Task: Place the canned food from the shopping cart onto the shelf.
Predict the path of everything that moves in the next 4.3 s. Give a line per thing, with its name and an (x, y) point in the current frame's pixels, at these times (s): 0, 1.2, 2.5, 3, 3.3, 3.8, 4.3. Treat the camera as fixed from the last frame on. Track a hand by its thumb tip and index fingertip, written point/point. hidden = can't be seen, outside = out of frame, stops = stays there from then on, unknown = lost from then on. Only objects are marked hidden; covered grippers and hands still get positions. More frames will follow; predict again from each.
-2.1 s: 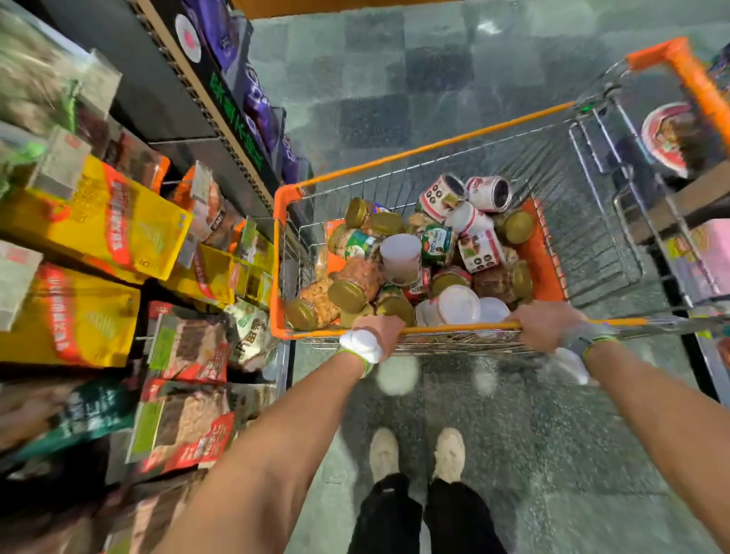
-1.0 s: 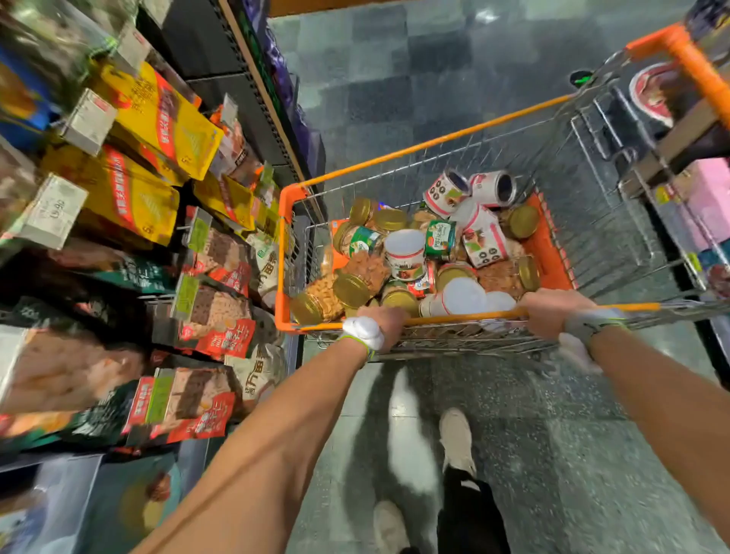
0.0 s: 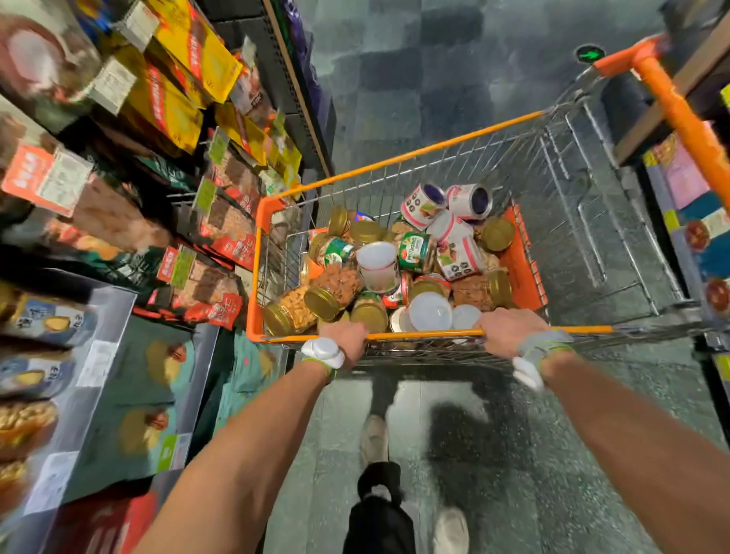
orange-trimmed wire shopping cart: (456, 234) (430, 241) (396, 190) (396, 190) (396, 190) (396, 190) hidden
white walnut can with red rim: (465, 319) (479, 323) (338, 310) (324, 306) (241, 256) outside hidden
white walnut can with red rim: (378, 266) (378, 266) (375, 271) (367, 247) (264, 170) hidden hidden
left hand: (355, 346)/(355, 341) (362, 341)/(358, 312) (329, 255)/(324, 275) (312, 252)/(315, 270) (196, 185)/(224, 200) unknown
right hand: (488, 337)/(486, 337) (456, 325)/(439, 312) (355, 273)/(368, 242) (339, 241)/(344, 234) (205, 149)/(226, 159) unknown

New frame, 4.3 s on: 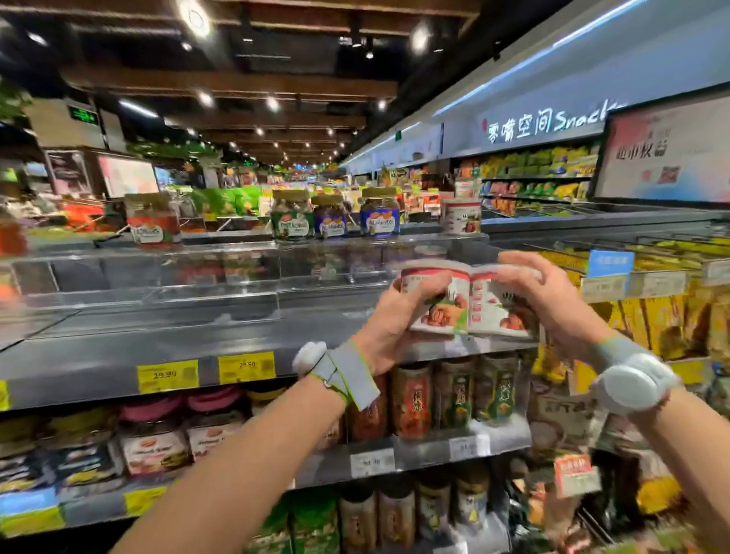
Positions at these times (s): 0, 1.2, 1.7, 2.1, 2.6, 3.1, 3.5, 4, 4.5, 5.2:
white walnut can with red rim: (436, 297) (407, 206) (405, 223) (401, 224) (402, 224) (410, 229) (439, 227) (488, 252) (484, 250) (481, 256)
white walnut can with red rim: (503, 302) (438, 205) (428, 218) stops
left hand: (453, 285)/(452, 286) (416, 195)/(395, 196) (416, 214)/(394, 211) (413, 212)/(392, 211) (413, 214)/(393, 213) (420, 222)/(401, 218) (447, 233)/(434, 214) (478, 260)/(440, 227) (490, 266)/(458, 259) (467, 252)/(449, 242)
right hand: (490, 273)/(491, 259) (420, 194)/(423, 177) (407, 210)/(414, 199) (408, 209)/(415, 204) (422, 178)/(431, 188) (449, 192)/(460, 206) (430, 180)/(429, 194) (462, 239)/(481, 230) (463, 240)/(480, 239) (463, 224)/(474, 209)

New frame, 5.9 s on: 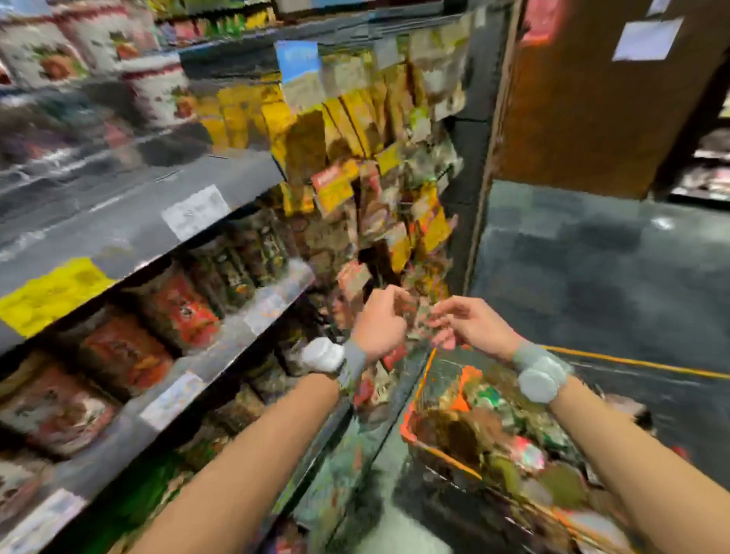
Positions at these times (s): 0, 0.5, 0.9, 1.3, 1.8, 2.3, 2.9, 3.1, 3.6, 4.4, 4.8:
white walnut can with red rim: hidden (589, 398) (589, 398) (588, 392) (577, 399) (566, 378) (572, 402) (566, 384) (461, 325) (149, 352) (75, 297)
white walnut can with red rim: hidden (636, 418) (636, 418) (636, 418) (636, 418) (631, 398) (631, 412) (620, 396) (522, 311) (231, 309) (157, 248)
left hand: (396, 323)/(405, 309) (514, 404)/(519, 405) (545, 396)/(546, 399) (545, 388)/(548, 392) (536, 372)/(540, 377) (579, 390)/(554, 363) (588, 398)/(554, 384) (583, 374)/(556, 374) (481, 314)/(447, 317) (165, 332)/(87, 314) (47, 286)/(36, 272)
right hand: (448, 326)/(434, 319) (596, 423)/(591, 429) (611, 437)/(603, 442) (586, 394)/(612, 404) (569, 379)/(615, 407) (606, 368)/(599, 399) (618, 397)/(653, 419) (621, 385)/(627, 405) (532, 314)/(513, 317) (238, 279)/(197, 264) (166, 247)/(137, 230)

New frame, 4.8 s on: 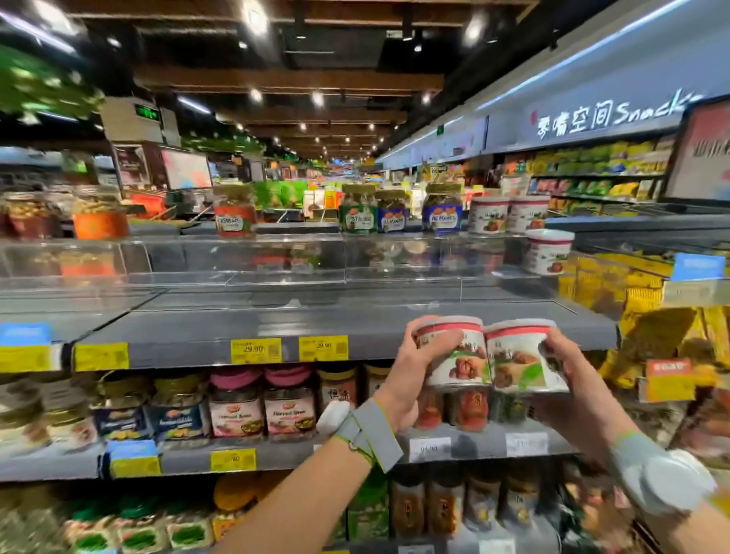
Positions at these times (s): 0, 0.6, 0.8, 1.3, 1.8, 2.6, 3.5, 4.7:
white walnut can with red rim: (454, 352) (496, 272) (503, 250) (469, 235) (477, 242) (478, 244) (582, 276) (579, 285)
white walnut can with red rim: (526, 356) (549, 281) (553, 257) (523, 235) (507, 251) stops
left hand: (463, 344)/(446, 330) (507, 259)/(479, 238) (523, 241)/(487, 224) (478, 226)/(460, 220) (489, 234)/(466, 226) (485, 236)/(467, 227) (555, 292)/(526, 252) (554, 300)/(551, 297)
right hand: (519, 355)/(509, 337) (545, 277)/(532, 250) (540, 250)/(534, 230) (514, 232)/(528, 216) (503, 249)/(510, 237) (502, 250)/(503, 236) (553, 271)/(558, 250) (552, 276)/(560, 266)

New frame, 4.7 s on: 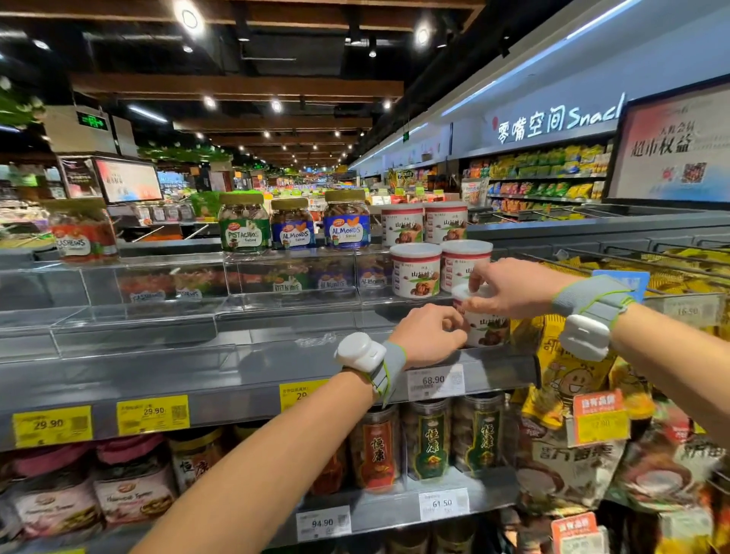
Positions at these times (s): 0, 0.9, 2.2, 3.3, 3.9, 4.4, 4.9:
white walnut can with red rim: hidden hidden hidden hidden outside (326, 432) (367, 339)
white walnut can with red rim: hidden hidden hidden hidden outside (403, 457) (445, 325)
left hand: (464, 332)/(464, 325) outside unknown

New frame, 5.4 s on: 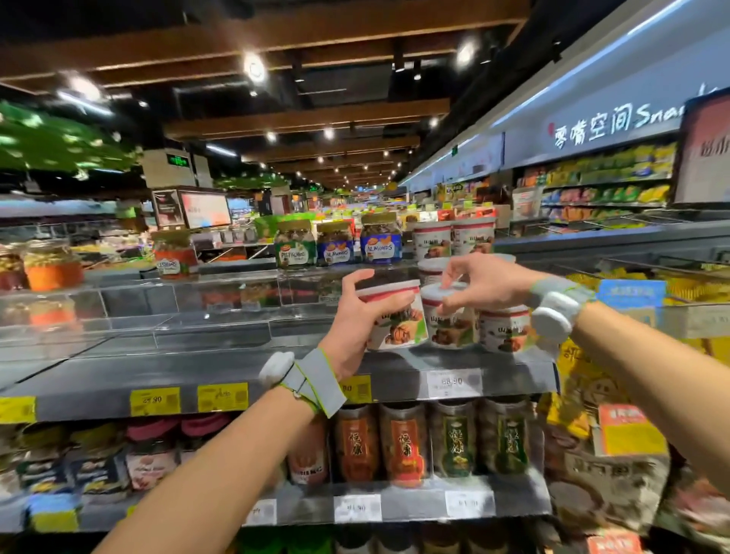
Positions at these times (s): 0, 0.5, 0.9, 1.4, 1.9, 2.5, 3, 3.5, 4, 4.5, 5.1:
white walnut can with red rim: (497, 259) (497, 259) (497, 259) (497, 259) (497, 259) (483, 274) stops
white walnut can with red rim: (394, 315) (393, 321) (397, 318) (403, 317) (400, 320) (415, 326) (419, 326) (447, 289) (505, 263) (507, 279) (507, 278)
white walnut can with red rim: (449, 315) (447, 327) (447, 326) (448, 326) (448, 327) (457, 328) stops
left hand: (410, 299)/(378, 273) (415, 303)/(381, 274) (420, 302)/(388, 272) (422, 300)/(393, 273) (420, 303)/(391, 275) (428, 312)/(413, 294) (431, 312)/(416, 295) (459, 285)/(430, 243) (472, 313)/(459, 301) (456, 325)/(457, 302) (459, 324)/(459, 303)
right hand: (430, 311)/(441, 290) (443, 326)/(452, 308) (451, 323)/(444, 303) (450, 325)/(446, 306) (451, 326)/(452, 307) (502, 279)/(498, 264) (496, 292)/(494, 293) (431, 256)/(432, 250) (481, 241)/(500, 228) (489, 281)/(494, 254) (492, 280)/(493, 253)

